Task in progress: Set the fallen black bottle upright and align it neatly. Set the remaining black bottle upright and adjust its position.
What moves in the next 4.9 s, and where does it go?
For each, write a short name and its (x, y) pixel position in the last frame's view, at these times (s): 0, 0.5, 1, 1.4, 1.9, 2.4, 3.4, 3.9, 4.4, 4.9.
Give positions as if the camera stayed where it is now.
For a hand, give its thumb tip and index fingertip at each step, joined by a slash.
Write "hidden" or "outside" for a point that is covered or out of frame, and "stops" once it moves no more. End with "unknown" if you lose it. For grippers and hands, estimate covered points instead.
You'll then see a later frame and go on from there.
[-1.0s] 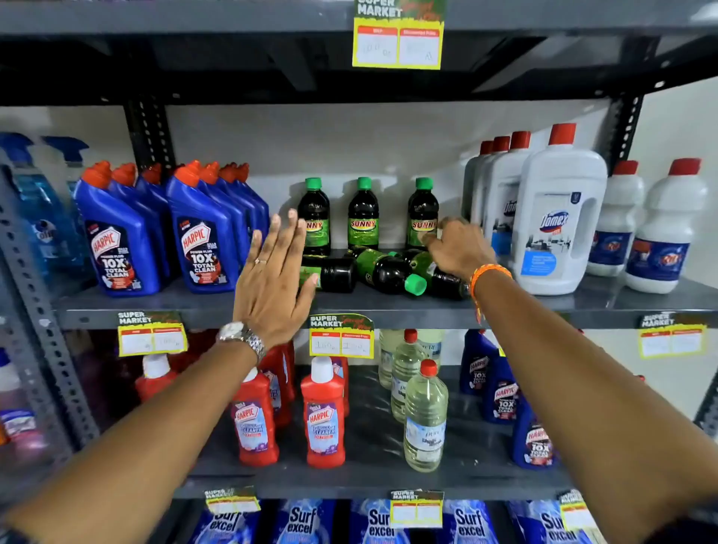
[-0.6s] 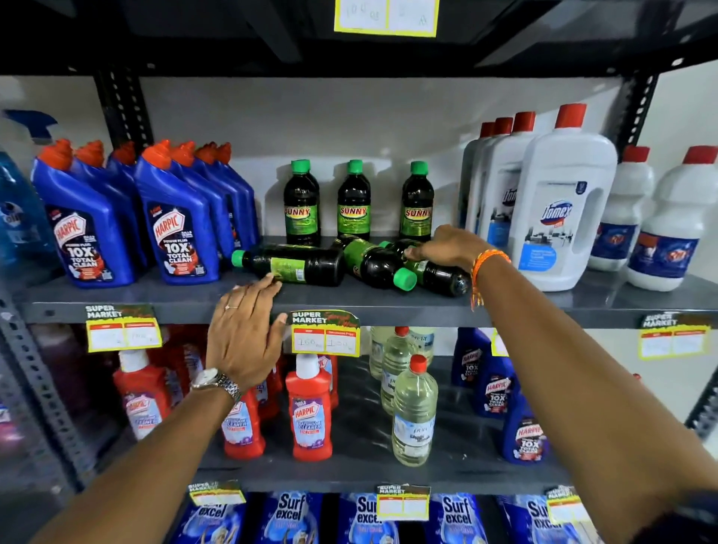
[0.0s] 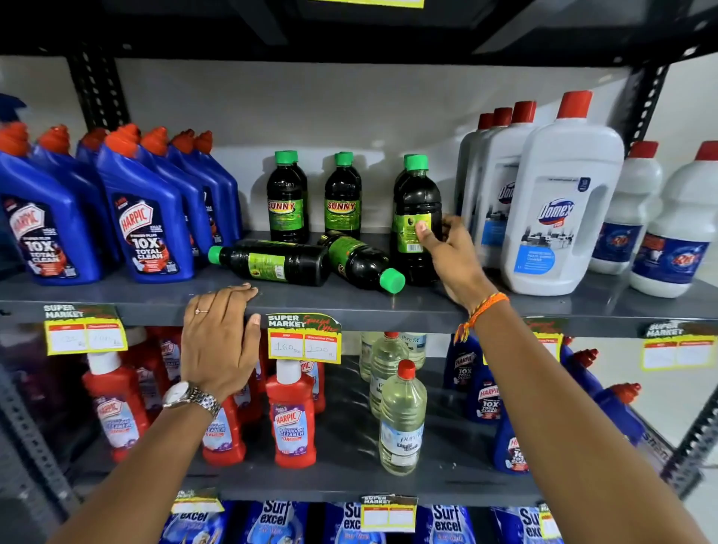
black Sunny bottle with green cap: (360, 264) (360, 264) (360, 264) (360, 264) (360, 264) (362, 256) (348, 223) (335, 223) (287, 218) (287, 218)
left hand: (252, 315)/(250, 295) (249, 316)/(251, 294) (245, 314)/(250, 295) (245, 312)/(249, 294) (244, 310)/(248, 294) (247, 313)/(250, 296) (249, 319)/(252, 297) (249, 319)/(251, 297) (220, 318)/(223, 295) (208, 326)/(204, 294)
right hand: (419, 227)/(427, 225) (391, 198)/(440, 195) (387, 183)/(418, 186) (396, 189)/(418, 192) (406, 184)/(442, 176) (386, 255)/(400, 247) (355, 182)/(360, 150) (336, 195)/(361, 157) (287, 162)/(310, 129) (226, 275)/(254, 250)

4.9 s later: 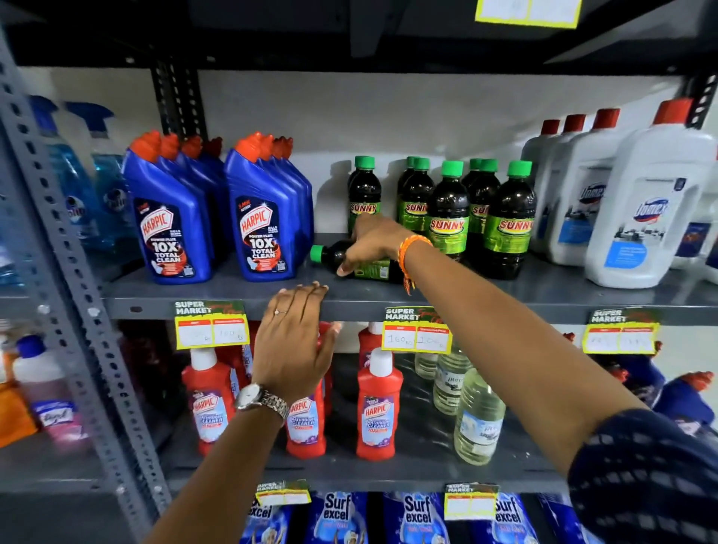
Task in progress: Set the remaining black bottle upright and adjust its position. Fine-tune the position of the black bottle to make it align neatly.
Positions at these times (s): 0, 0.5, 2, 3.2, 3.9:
black Sunny bottle with green cap: (365, 264) (371, 224) (372, 226) (361, 224) (364, 227)
left hand: (334, 320)/(319, 291) (334, 322)/(320, 293) (336, 325)/(322, 293) (375, 275)/(349, 256) (362, 310)/(340, 291)
right hand: (337, 273)/(356, 249) (353, 209)/(367, 209) (358, 208)/(366, 202) (424, 268)/(447, 252) (491, 262)/(539, 252)

